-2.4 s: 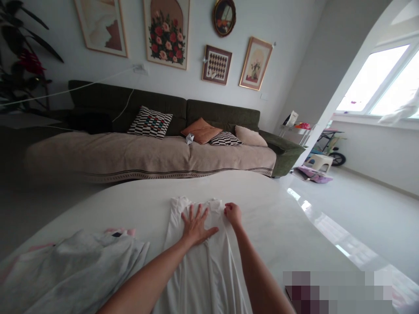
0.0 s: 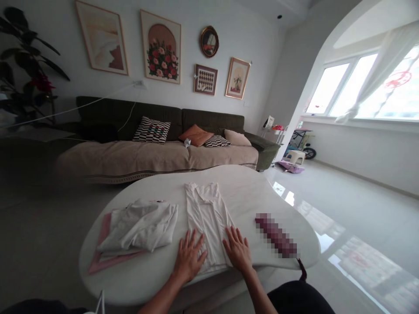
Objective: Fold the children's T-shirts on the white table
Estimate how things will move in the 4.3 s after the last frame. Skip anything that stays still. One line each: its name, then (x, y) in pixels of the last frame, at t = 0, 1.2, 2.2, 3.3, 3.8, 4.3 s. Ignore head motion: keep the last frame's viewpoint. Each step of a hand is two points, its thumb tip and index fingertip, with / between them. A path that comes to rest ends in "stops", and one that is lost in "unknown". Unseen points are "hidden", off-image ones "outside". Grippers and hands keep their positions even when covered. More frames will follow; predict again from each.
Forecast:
left hand: (205, 252)/(204, 234) (204, 253)/(203, 236) (200, 254)/(203, 238) (199, 272)/(212, 260) (199, 239)/(202, 235) (195, 204)/(195, 206)

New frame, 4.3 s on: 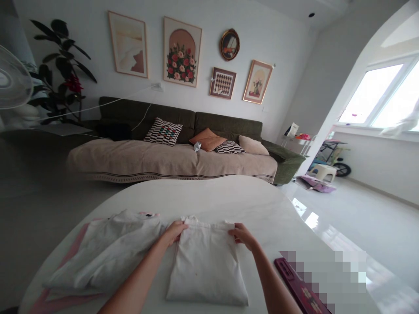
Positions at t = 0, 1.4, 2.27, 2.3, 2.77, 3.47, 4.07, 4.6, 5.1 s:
white T-shirt with pink print: (207, 260) (218, 207) (210, 262) (209, 262) (208, 291) (217, 300) (215, 287) (220, 280) (213, 293)
left hand: (191, 228)/(192, 229) (190, 201)/(190, 196) (191, 244)/(196, 235) (190, 246)/(195, 237) unknown
right hand: (228, 230)/(228, 232) (248, 206)/(248, 201) (193, 307)/(191, 280) (200, 305)/(196, 281) (247, 263)/(240, 259) (250, 267)/(253, 260) (205, 231)/(202, 227) (203, 222)/(201, 223) (235, 265)/(246, 255)

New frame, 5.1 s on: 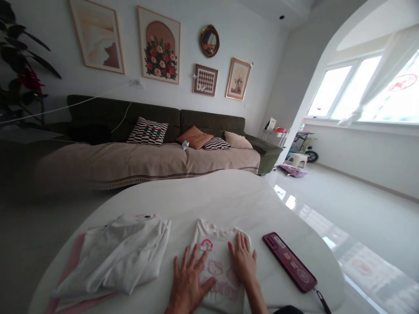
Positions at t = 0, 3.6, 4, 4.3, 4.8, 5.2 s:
white T-shirt with pink print: (219, 263) (302, 267) stops
grey T-shirt with blue print: (121, 253) (119, 216) (202, 259) (205, 255) (213, 228) (226, 235)
left hand: (214, 279)/(208, 250) (157, 280)/(153, 262) (169, 268)/(164, 253) (178, 272)/(180, 256) (180, 169)/(187, 165) (183, 151)/(192, 151)
right hand: (231, 245)/(240, 235) (148, 215)/(147, 212) (226, 226)/(224, 222) (222, 303)/(217, 281) (266, 187)/(260, 188) (297, 142)/(285, 139)

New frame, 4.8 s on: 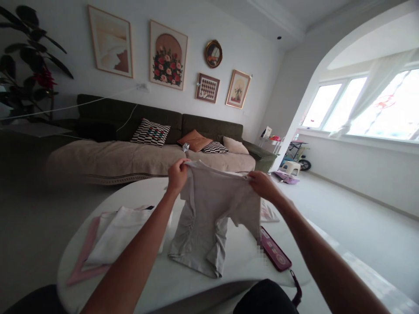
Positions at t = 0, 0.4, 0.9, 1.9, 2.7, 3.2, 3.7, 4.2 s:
grey T-shirt with blue print: (209, 211) (219, 203) (196, 226) (208, 183) (198, 182) (182, 202) (198, 192) (217, 215)
left hand: (186, 165)/(191, 162) (197, 148)/(201, 149) (218, 166)/(220, 167) (199, 163)/(199, 160) (174, 152)/(180, 148) (198, 170)/(211, 172) (166, 160)/(171, 155) (167, 170)/(170, 170)
right hand: (251, 182)/(247, 182) (268, 147)/(261, 146) (233, 159)/(233, 160) (246, 153)/(248, 152) (271, 172)/(263, 170) (189, 240)/(188, 231) (265, 194)/(265, 187) (266, 178)/(266, 175)

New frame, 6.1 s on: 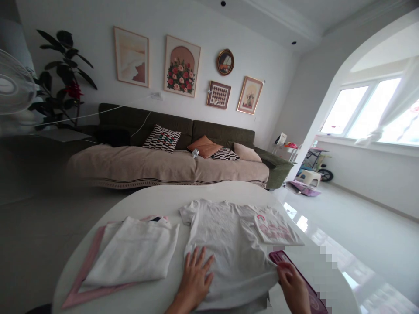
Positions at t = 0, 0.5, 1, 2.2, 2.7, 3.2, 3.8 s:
right hand: (274, 267)/(274, 267) (226, 266)/(227, 251) (220, 271)/(224, 254) (240, 266)/(245, 252) stops

